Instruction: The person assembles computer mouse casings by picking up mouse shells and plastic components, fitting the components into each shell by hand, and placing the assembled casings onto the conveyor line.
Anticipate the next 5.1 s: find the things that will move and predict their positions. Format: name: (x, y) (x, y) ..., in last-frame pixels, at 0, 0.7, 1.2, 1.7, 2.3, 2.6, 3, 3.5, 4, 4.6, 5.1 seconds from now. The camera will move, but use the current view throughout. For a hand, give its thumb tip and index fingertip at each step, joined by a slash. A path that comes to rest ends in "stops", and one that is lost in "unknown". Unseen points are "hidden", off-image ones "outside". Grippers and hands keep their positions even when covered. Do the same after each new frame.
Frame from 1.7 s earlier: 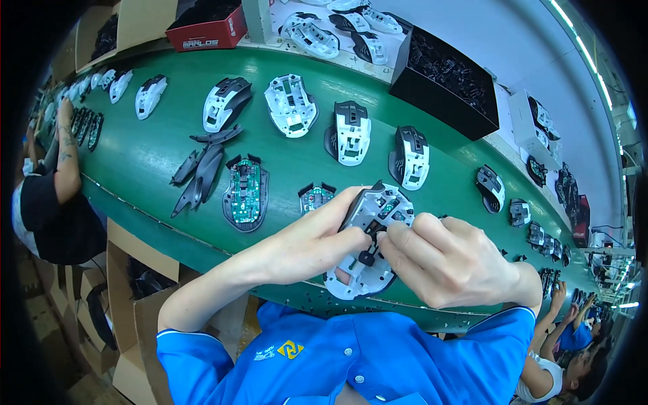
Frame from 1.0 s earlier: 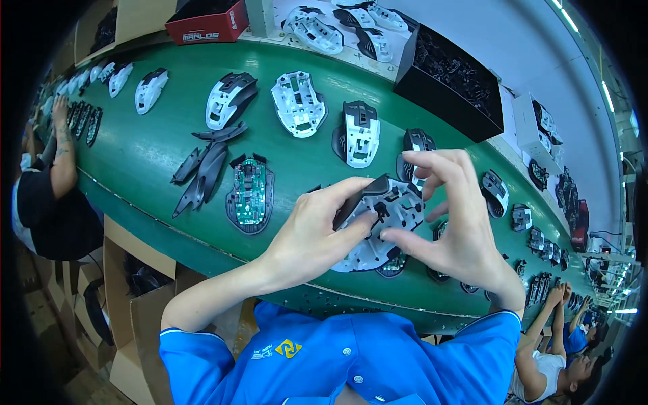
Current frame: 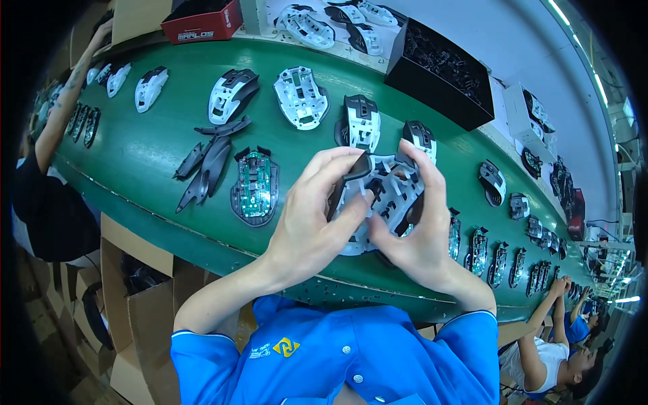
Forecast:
white and black mouse shell: (377, 200) (414, 198) (450, 158) (462, 170) stops
white and black mouse shell: (419, 142) (419, 142) (429, 129) (243, 14) (199, 147) (236, 181) (255, 204) (267, 204) (275, 211) (296, 199) (250, 145)
curved black side panel: hidden hidden hidden hidden (274, 170) (290, 217) (297, 239) (308, 243) (317, 248) (317, 233) (225, 152)
small black plastic button insert: (374, 189) (408, 187) hidden hidden hidden hidden hidden hidden hidden hidden hidden
left hand: (366, 203)/(366, 163) (377, 219)/(359, 139) (423, 151)/(424, 104) (256, 53)/(255, 27) (204, 203)/(232, 122) (265, 267)/(256, 128) (283, 278)/(264, 162) (286, 277)/(257, 168) (295, 278)/(269, 171) (305, 258)/(291, 170) (216, 145)/(270, 151)
right hand: (373, 217)/(403, 144) (427, 200)/(439, 137) (457, 184)/(445, 153) (267, 127)/(259, 120) (313, 136)/(297, 120) (325, 210)/(306, 180) (322, 233)/(321, 189) (327, 243)/(335, 191) (333, 256)/(317, 127) (332, 252)/(306, 136) (459, 75)/(455, 63)

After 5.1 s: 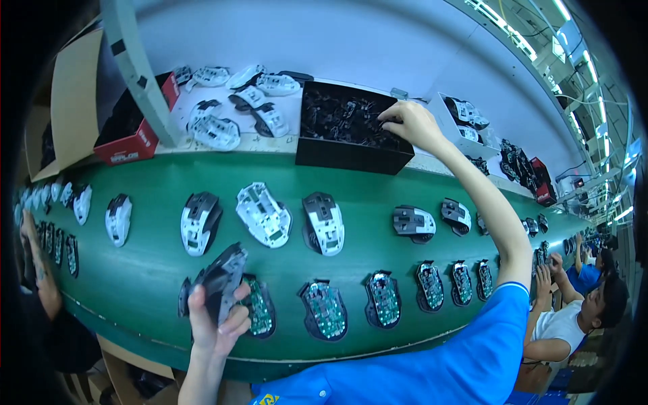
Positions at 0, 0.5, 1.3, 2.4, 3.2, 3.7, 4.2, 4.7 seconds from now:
white and black mouse shell: (220, 281) (215, 261) (243, 326) (225, 345) (229, 321) (221, 325) (201, 316) (202, 312)
curved black side panel: (201, 283) (195, 269) (248, 284) (252, 295) (252, 282) (250, 284) (239, 285) (232, 276)
small black plastic button insert: hidden hidden (281, 316) (274, 315) (266, 304) (262, 300) (256, 292) (252, 285)
left hand: (193, 281)/(237, 272) (177, 261)/(232, 251) (241, 306)/(279, 281) (248, 315)/(259, 271) (268, 304)/(267, 270) (263, 311)/(267, 275) (251, 298)/(254, 270) (241, 289)/(236, 261)
right hand: (381, 134)/(375, 121) (356, 127)/(357, 122) (300, 315)/(283, 302) (311, 321)/(294, 310) (295, 307)/(271, 297) (298, 311)/(278, 302) (267, 300)/(245, 254) (265, 305)/(265, 235)

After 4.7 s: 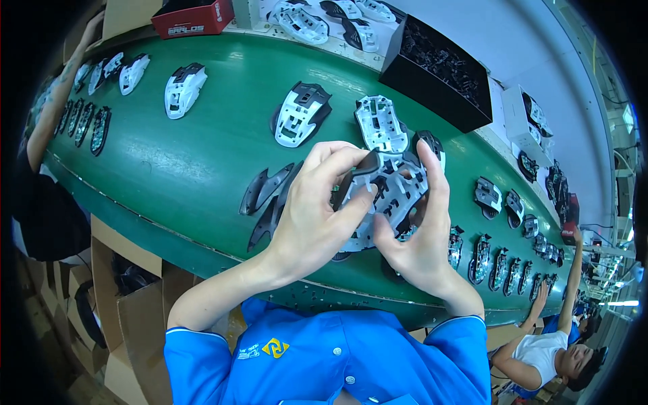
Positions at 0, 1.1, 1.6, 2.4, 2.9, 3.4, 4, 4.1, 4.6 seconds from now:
white and black mouse shell: (383, 198) (480, 163) (483, 191) stops
white and black mouse shell: (429, 149) (429, 149) (442, 142) (258, 159) (283, 193) (284, 219) (302, 231) (305, 215) (325, 217)
curved black side panel: hidden hidden hidden (324, 197) (296, 233) (312, 264) (326, 281) (333, 261) (333, 259)
left hand: (367, 191)/(368, 159) (441, 190)/(432, 136) (436, 157)/(431, 122) (244, 219)/(260, 120) (286, 275)/(263, 138) (281, 285)/(264, 164) (292, 293)/(281, 181) (291, 279)/(279, 166) (315, 264)/(312, 182)
right hand: (375, 218)/(419, 143) (485, 170)/(485, 138) (443, 200)/(445, 177) (358, 199)/(333, 145) (340, 233)/(300, 198) (334, 270)/(339, 210) (354, 301)/(301, 148) (353, 272)/(303, 134) (365, 266)/(350, 170)

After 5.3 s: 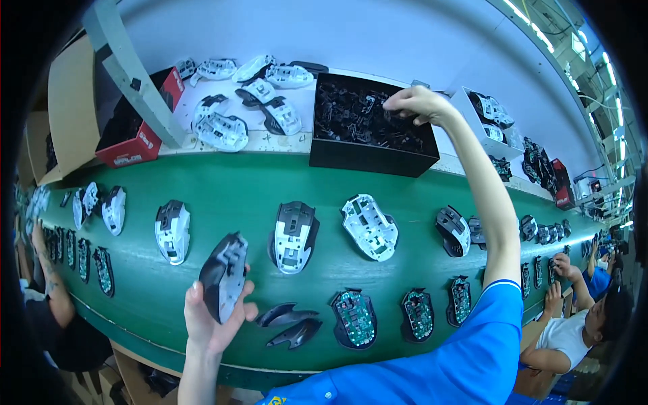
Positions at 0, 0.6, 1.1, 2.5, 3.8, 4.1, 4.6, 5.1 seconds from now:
white and black mouse shell: (225, 276) (280, 320) (284, 347) (275, 356) (304, 368) (333, 373) (420, 223) (434, 241)
white and black mouse shell: (369, 227) (369, 227) (369, 227) (369, 227) (369, 227) (369, 227) (376, 229) (381, 231)
curved black side panel: (212, 278) (263, 295) (287, 325) (264, 323) (280, 333) (305, 338) hidden hidden
small black plastic button insert: (388, 111) (299, 322) (301, 334) (289, 322) (308, 332) (339, 340) hidden hidden
left hand: (194, 280)/(233, 255) (290, 341)/(288, 282) (327, 362)/(274, 294) (282, 324)/(279, 299) (297, 343)/(279, 315) (317, 345)/(304, 321) (414, 248)/(424, 214) (384, 231)/(366, 192)
right hand: (382, 109)/(385, 108) (314, 314)/(307, 308) (308, 329)/(301, 323) (297, 335)/(301, 287) (312, 341)/(331, 310) (333, 341)/(359, 316) (436, 232)/(435, 212) (429, 254)/(429, 234)

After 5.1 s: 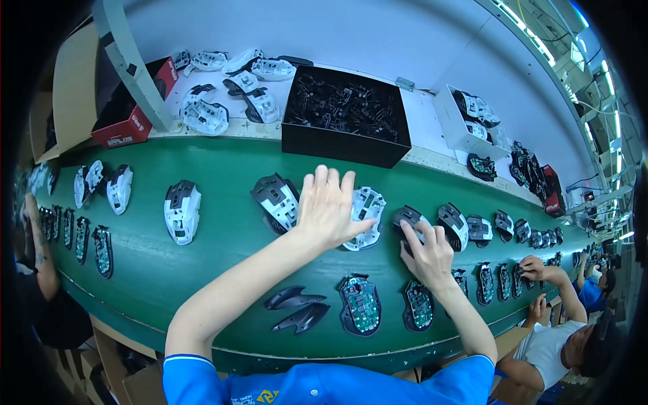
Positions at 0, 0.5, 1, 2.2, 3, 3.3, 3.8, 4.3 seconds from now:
white and black mouse shell: (361, 218) (331, 231) (263, 254) (232, 305) (219, 299) (220, 304) (220, 301) (353, 170)
small black plastic button insert: hidden hidden (362, 109) (237, 296) (225, 284) (229, 285) (222, 296) hidden
left hand: (363, 216)/(346, 179) (327, 225)/(323, 214) (247, 254)/(268, 224) (229, 294)/(234, 268) (214, 303)/(207, 259) (222, 320)/(209, 275) (219, 306)/(205, 271) (248, 252)/(217, 184)
right hand: (410, 243)/(408, 221) (384, 113)/(379, 112) (371, 101)/(364, 100) (253, 302)/(225, 239) (242, 307)/(244, 231) (240, 308)/(240, 236) (237, 305)/(249, 251) (377, 184)/(355, 154)

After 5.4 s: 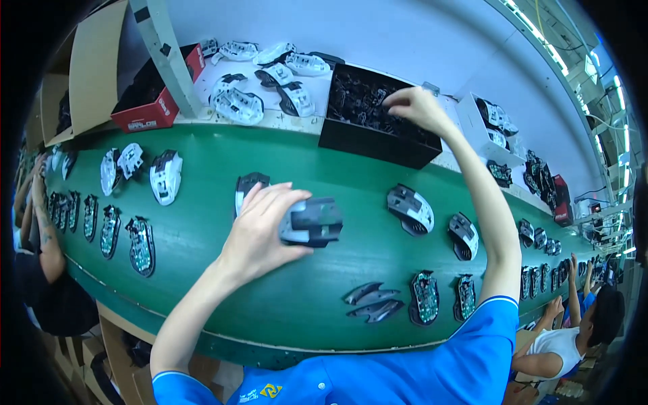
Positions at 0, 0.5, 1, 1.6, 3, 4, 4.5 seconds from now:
white and black mouse shell: (307, 222) (290, 231) (284, 268) (303, 310) (283, 274) (335, 231) (343, 191)
small black plastic button insert: hidden (372, 118) (295, 275) (299, 306) (274, 266) (326, 219) hidden
left hand: (302, 249)/(304, 197) (292, 261)/(267, 194) (259, 251)/(305, 248) (291, 323)/(306, 289) (266, 273)/(265, 243) (238, 308)/(208, 227) (284, 216)/(258, 168)
right hand: (394, 111)/(387, 103) (375, 114)/(374, 109) (346, 261)/(329, 254) (341, 318)/(319, 309) (291, 301)/(300, 221) (342, 235)/(341, 172) (386, 310)/(376, 263)

